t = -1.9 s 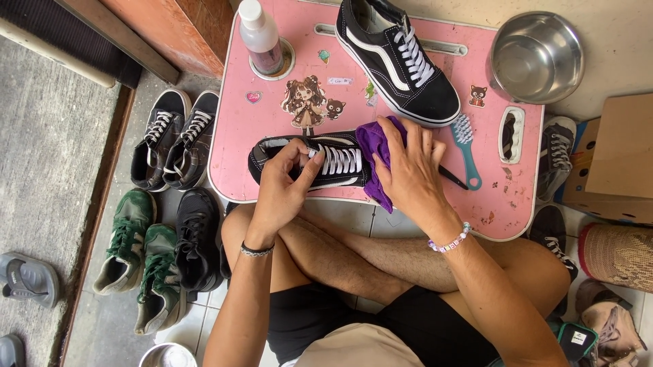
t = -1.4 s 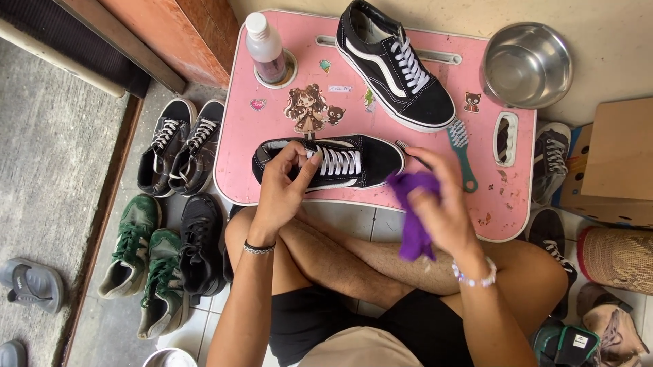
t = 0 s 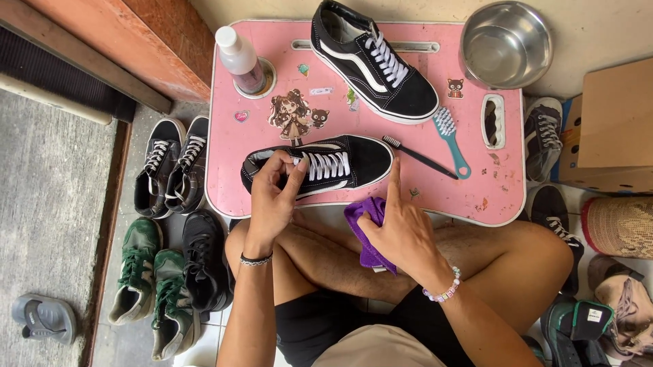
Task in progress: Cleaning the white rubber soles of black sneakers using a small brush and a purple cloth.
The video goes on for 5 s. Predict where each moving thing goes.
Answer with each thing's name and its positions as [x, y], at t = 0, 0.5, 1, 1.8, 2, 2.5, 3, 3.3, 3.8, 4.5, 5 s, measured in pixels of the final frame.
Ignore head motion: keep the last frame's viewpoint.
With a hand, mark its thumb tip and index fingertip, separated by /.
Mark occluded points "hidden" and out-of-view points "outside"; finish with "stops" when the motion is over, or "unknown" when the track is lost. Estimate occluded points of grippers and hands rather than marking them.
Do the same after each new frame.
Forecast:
black sneaker with white sole: [318, 166] [319, 166] [317, 165] [321, 171] [339, 162] [340, 137] [340, 137] [343, 141] [339, 147] [334, 194] [342, 208]
purple cloth: [369, 232] [364, 252] [371, 251] [379, 271] [398, 249] [362, 241] [337, 265] [360, 254] [396, 300] [446, 241] [483, 177]
left hand: [306, 164]/[299, 173] [305, 164]/[299, 174] [305, 165]/[298, 171] [312, 157]/[305, 162] [339, 135]/[333, 143] [339, 110]/[333, 113] [335, 111]/[332, 114] [353, 100]/[331, 108] [334, 125]/[335, 130] [323, 158]/[325, 163] [315, 181]/[305, 188]
right hand: [364, 218]/[395, 156] [357, 238]/[359, 178] [364, 235]/[380, 168] [376, 261]/[370, 194] [397, 239]/[406, 172] [358, 230]/[371, 165] [334, 258]/[325, 202] [360, 246]/[361, 189] [394, 299]/[368, 264] [449, 221]/[447, 192] [451, 176]/[491, 141]

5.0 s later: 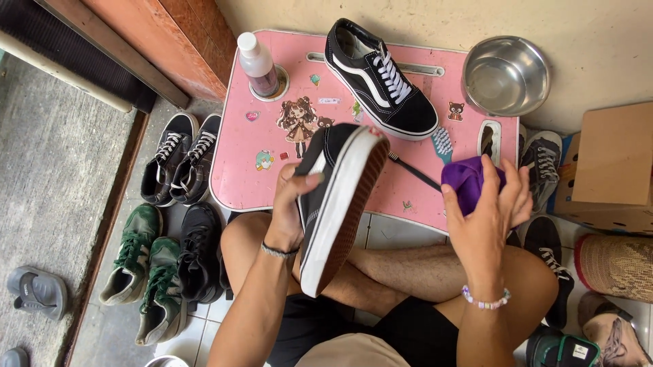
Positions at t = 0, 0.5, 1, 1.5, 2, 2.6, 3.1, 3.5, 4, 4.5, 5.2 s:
black sneaker with white sole: [337, 202] [360, 215] [333, 203] [345, 150] [340, 159] [349, 159] [343, 161] [338, 165] [338, 169] [352, 176] [365, 195]
purple cloth: [469, 183] [486, 209] stops
black toothbrush: [414, 171] [414, 171] [416, 163] [401, 189] [402, 169] [488, 70] [488, 74] [511, 72] [510, 107] [468, 168] [417, 198]
left hand: [315, 174]/[305, 179] [362, 233]/[337, 231] [335, 197]/[319, 208] [340, 127]/[337, 148] [336, 141]/[333, 153] [347, 142]/[352, 132] [337, 144]/[343, 132] [331, 148]/[338, 133] [329, 148]/[339, 139] [342, 151]/[353, 153] [362, 169]/[371, 178]
right hand: [443, 185]/[483, 155] [359, 246]/[400, 176] [411, 171]/[427, 157] [413, 168]/[424, 161] [408, 180]/[409, 178] [507, 86]/[505, 77] [503, 85]/[503, 77] [523, 97]/[528, 89] [514, 133]/[522, 126] [488, 167]/[492, 177] [458, 147]/[482, 180]

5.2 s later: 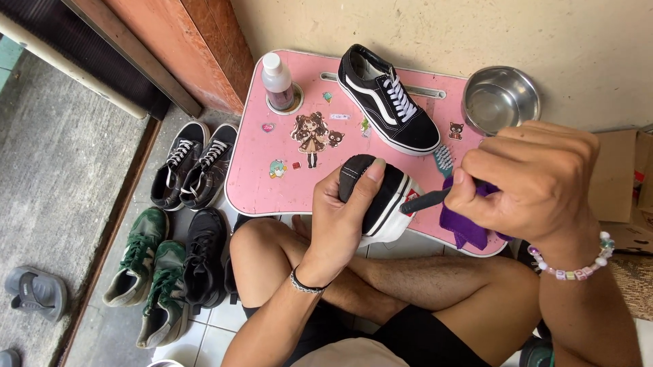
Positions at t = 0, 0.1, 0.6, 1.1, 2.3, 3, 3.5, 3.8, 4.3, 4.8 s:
black sneaker with white sole: [377, 197] [380, 195] [383, 198] [381, 199] [388, 203] [383, 201] [375, 201] [365, 202] stops
black toothbrush: [424, 202] [398, 231] [410, 224] [426, 210] [430, 218] [430, 217] [429, 208] [407, 222] [407, 218] [411, 204]
left hand: [376, 173]/[383, 182] [376, 172]/[386, 175] [379, 175]/[386, 184] [374, 177]/[382, 187] [386, 197]/[388, 184] [369, 187]/[378, 188] [358, 182]/[371, 174] [349, 178]/[355, 193] stops
right hand: [463, 157]/[485, 185] [427, 184]/[454, 212] [445, 179]/[460, 206] [460, 163]/[483, 196] [469, 172]/[489, 205] [468, 173]/[491, 207] [458, 168]/[471, 188] [433, 188]/[442, 204] [429, 178]/[435, 195] [424, 171]/[432, 192]

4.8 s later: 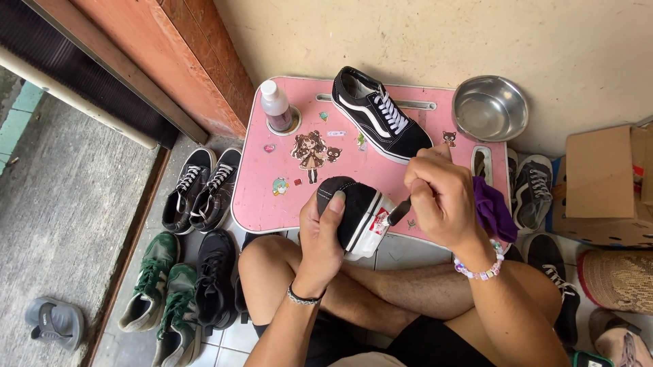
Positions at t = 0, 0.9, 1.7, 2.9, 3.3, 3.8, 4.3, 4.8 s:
black sneaker with white sole: [355, 216] [362, 217] [379, 215] [382, 223] stops
black toothbrush: [400, 212] [405, 211] [402, 241] [422, 209] [419, 215] [417, 219] [415, 221] [422, 209]
left hand: [338, 192]/[347, 202] [351, 194]/[360, 206] [370, 194]/[378, 205] [375, 204]/[380, 217] stops
right hand: [410, 180]/[419, 200] [423, 179]/[432, 197] [436, 204]/[439, 215] [440, 172]/[453, 189] [434, 179]/[450, 200] [433, 180]/[450, 202] [430, 183]/[447, 205] [438, 173]/[452, 195]

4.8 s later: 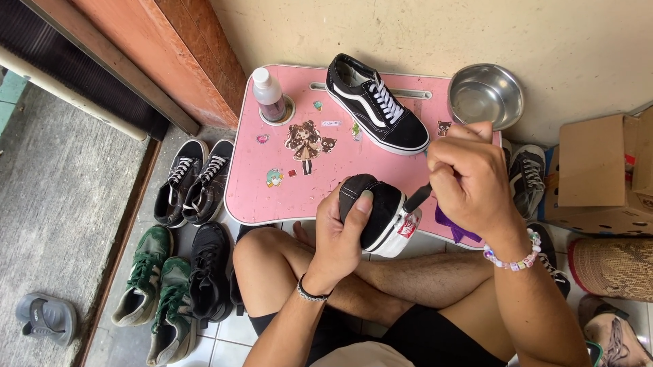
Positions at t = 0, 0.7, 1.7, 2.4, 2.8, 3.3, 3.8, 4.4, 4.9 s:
black sneaker with white sole: [377, 214] [376, 213] [374, 213] [378, 215] [369, 211] [368, 212] [364, 212] stops
black toothbrush: [417, 199] [403, 215] [418, 197] [417, 209] [418, 205] [412, 201] [413, 210] [409, 214] [406, 217]
left hand: [370, 194]/[376, 206] [368, 192]/[376, 203] [366, 193]/[371, 206] [371, 195]/[378, 207] [359, 189]/[368, 203] [360, 190]/[368, 201] [354, 189]/[362, 199] [352, 191]/[360, 201] [350, 193]/[357, 203]
right hand: [433, 162]/[447, 183] [421, 176]/[433, 193] [434, 163]/[448, 183] [433, 169]/[449, 188] [435, 166]/[452, 186] [431, 162]/[446, 183] [427, 170]/[441, 190] [416, 176]/[429, 200] [417, 179]/[429, 202]

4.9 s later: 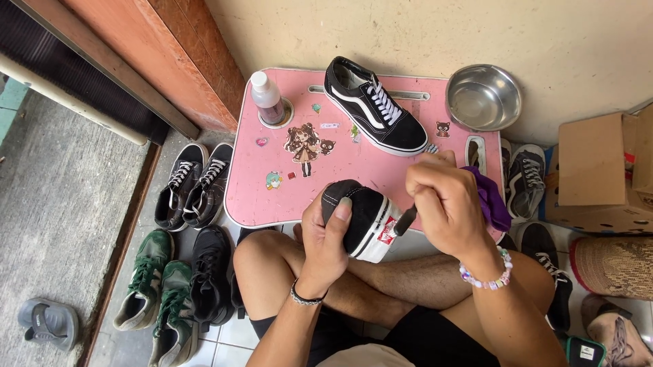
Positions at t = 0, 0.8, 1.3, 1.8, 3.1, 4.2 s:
black toothbrush: [405, 220] [408, 226] [410, 206] [409, 205] [399, 190] [396, 204]
right hand: [415, 182]/[427, 205] [415, 186]/[427, 209] [421, 174]/[427, 196] [415, 172]/[422, 195] [417, 163]/[420, 182] [414, 169]/[424, 190]

